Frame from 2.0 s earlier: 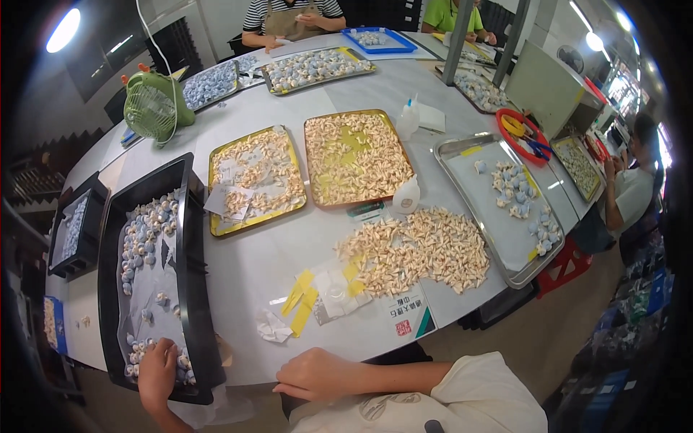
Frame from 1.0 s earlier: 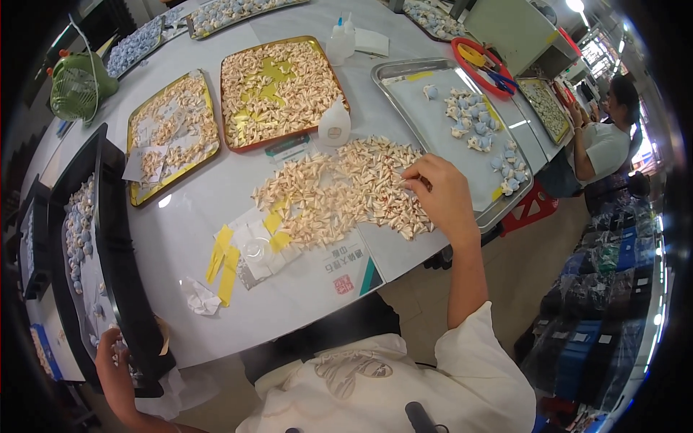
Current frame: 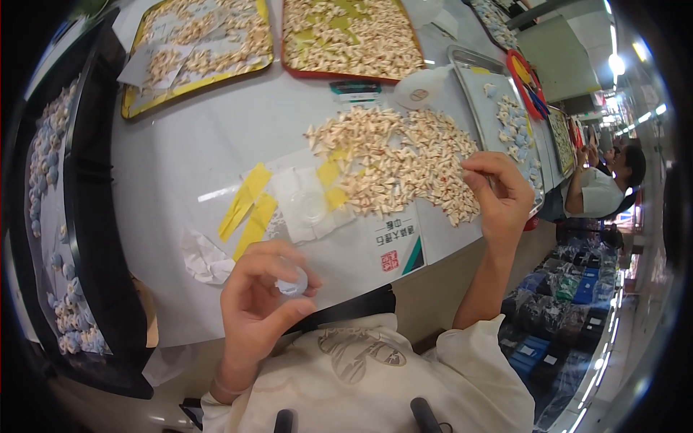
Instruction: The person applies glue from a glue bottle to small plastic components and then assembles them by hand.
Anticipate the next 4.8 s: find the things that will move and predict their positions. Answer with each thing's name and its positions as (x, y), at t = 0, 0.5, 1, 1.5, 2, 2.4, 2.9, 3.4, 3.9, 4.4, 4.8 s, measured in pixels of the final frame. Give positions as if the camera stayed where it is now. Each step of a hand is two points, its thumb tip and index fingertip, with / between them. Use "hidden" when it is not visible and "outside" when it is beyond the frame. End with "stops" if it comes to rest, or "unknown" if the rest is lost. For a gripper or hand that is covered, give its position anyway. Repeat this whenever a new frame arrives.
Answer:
blue and cream figurine: (290, 284) (305, 303) (303, 296) (287, 297) (274, 292) (280, 294) (308, 308) (309, 299) stops
small cream red-tipped part: (463, 166) (317, 206) (315, 211) (319, 287) (322, 299) (302, 300) (319, 285) (323, 293) (317, 289) stops
left hand: (308, 302)/(297, 276) (325, 329)/(314, 292) (318, 327)/(301, 281) (307, 325)/(281, 277) (282, 323)/(267, 273) (285, 319)/(276, 274) (299, 304)/(304, 293) (314, 302)/(310, 289) (312, 302)/(302, 288) (312, 300)/(306, 283) (315, 302)/(309, 281)
right hand: (467, 175)/(469, 167) (342, 202)/(331, 189) (338, 204)/(326, 192) (319, 298)/(325, 274) (319, 309)/(328, 286) (302, 308)/(310, 287) (311, 307)/(334, 294) (439, 172)/(439, 160) (406, 163)/(410, 154) (398, 157)/(399, 147) (415, 154)/(417, 147)

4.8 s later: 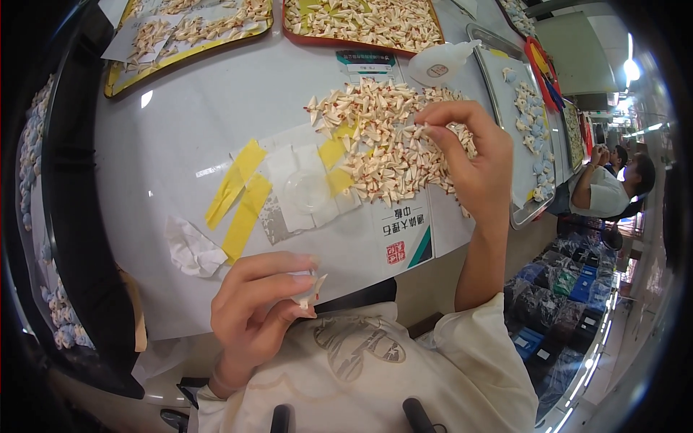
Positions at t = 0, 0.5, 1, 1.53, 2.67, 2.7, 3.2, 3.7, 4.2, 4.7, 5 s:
blue and cream figurine: (303, 292) (303, 295) (301, 304) (300, 302) (299, 313) (299, 316) (307, 313) (307, 308) (287, 281) (551, 163) hidden
small cream red-tipped part: (318, 285) (319, 284) (317, 300) hidden hidden hidden hidden hidden hidden hidden hidden
small cream red-tipped part: (420, 128) (414, 163) (404, 214) (331, 194) (314, 309) (314, 310) (321, 309) (319, 303) hidden hidden hidden
left hand: (310, 301)/(305, 279) (313, 306)/(301, 279) (308, 335)/(299, 281) (306, 336)/(305, 275) (317, 335)/(292, 289) (318, 335)/(292, 292) (323, 337)/(301, 293) (319, 327)/(300, 287) (287, 309)/(263, 244) (292, 290)/(287, 257) (283, 287)/(281, 266)
right hand: (429, 135)/(431, 127) (422, 223)/(425, 208) (402, 218)/(407, 203) (353, 181)/(340, 170) (315, 306)/(324, 299) (313, 306)/(324, 299) (321, 307)/(326, 296) (320, 302)/(320, 293) (294, 300)/(282, 261) (553, 159)/(547, 148) (524, 139)/(518, 134)

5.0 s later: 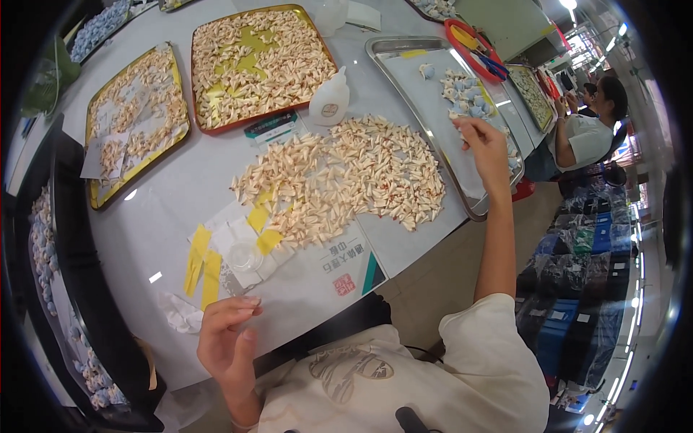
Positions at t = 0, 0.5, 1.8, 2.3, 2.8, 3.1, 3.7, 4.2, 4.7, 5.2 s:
blue and cream figurine: hidden hidden (100, 390) (243, 354) (219, 326) (231, 336) (227, 334) (221, 332) (228, 333) (248, 350)
small cream red-tipped part: hidden hidden hidden hidden (369, 179) (299, 206) (262, 260) (254, 246) (234, 337) (249, 339)
left hand: (249, 330)/(244, 314) (90, 387)/(69, 365) (114, 410)/(105, 398) (256, 365)/(248, 349) (232, 353)/(215, 315) (255, 363)/(221, 328) (248, 363)/(226, 323) (236, 363)/(221, 320) (242, 355)/(216, 318) (259, 342)/(234, 335)
right hand: (464, 126)/(458, 125) (477, 114)/(473, 98) (415, 158)/(414, 149) (417, 149)/(415, 142) (368, 184)/(368, 165) (305, 207)/(295, 199) (273, 242)/(254, 236) (270, 234)/(251, 225) (242, 341)/(232, 324) (257, 338)/(258, 333)

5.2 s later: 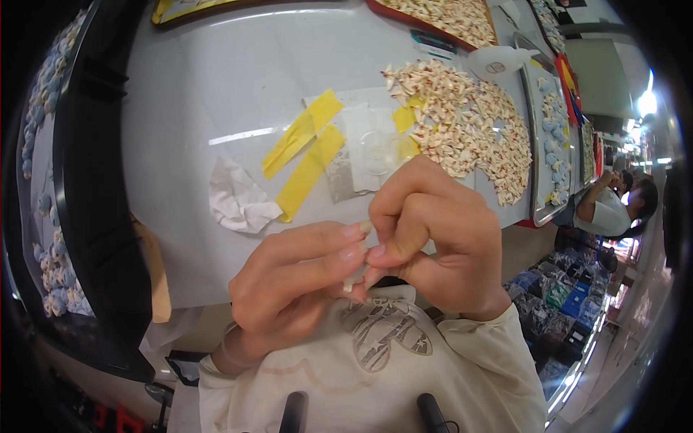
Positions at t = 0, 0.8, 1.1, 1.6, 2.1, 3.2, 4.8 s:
blue and cream figurine: (353, 277) (315, 224) (310, 224) (305, 224) (314, 227) (316, 227) (321, 319)
small cream red-tipped part: (365, 263) (324, 230) (317, 228) (313, 228) (321, 230) (322, 232) hidden
left hand: (354, 268)/(361, 253) (336, 254)/(297, 203) (326, 252)/(289, 202) (325, 256)/(280, 199) (336, 257)/(285, 208) (332, 267)/(285, 202) (361, 337)/(320, 298)
right hand: (369, 263)/(398, 258) outside outside outside (492, 163)/(490, 148) (522, 210)/(509, 190) (522, 186)/(524, 164)

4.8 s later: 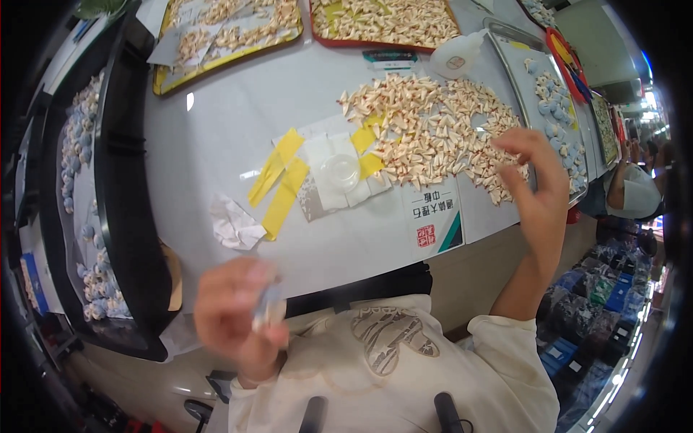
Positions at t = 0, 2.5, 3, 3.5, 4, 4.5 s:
blue and cream figurine: (269, 306) (358, 292) (350, 302) (358, 288) (359, 294) (361, 294)
right hand: (500, 179)/(498, 155) (364, 307)/(346, 287) (362, 310)/(343, 291) (361, 303)/(347, 280) (365, 308)/(347, 289) (365, 307)/(349, 288)

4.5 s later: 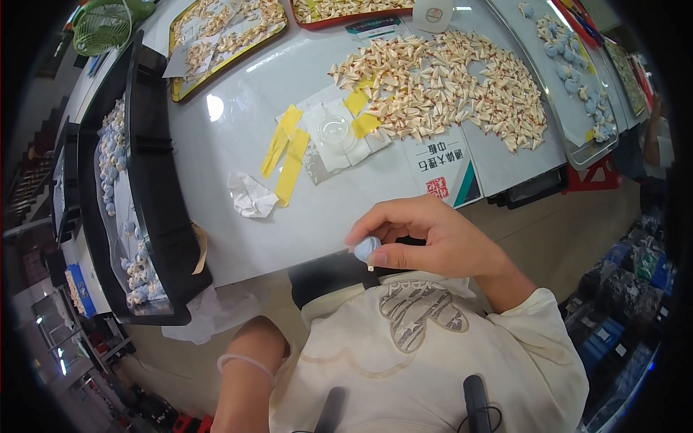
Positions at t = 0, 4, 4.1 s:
blue and cream figurine: (367, 250) (371, 236) (369, 238)
right hand: (371, 263)/(356, 245) (380, 252)/(359, 228) (378, 254)/(357, 230)

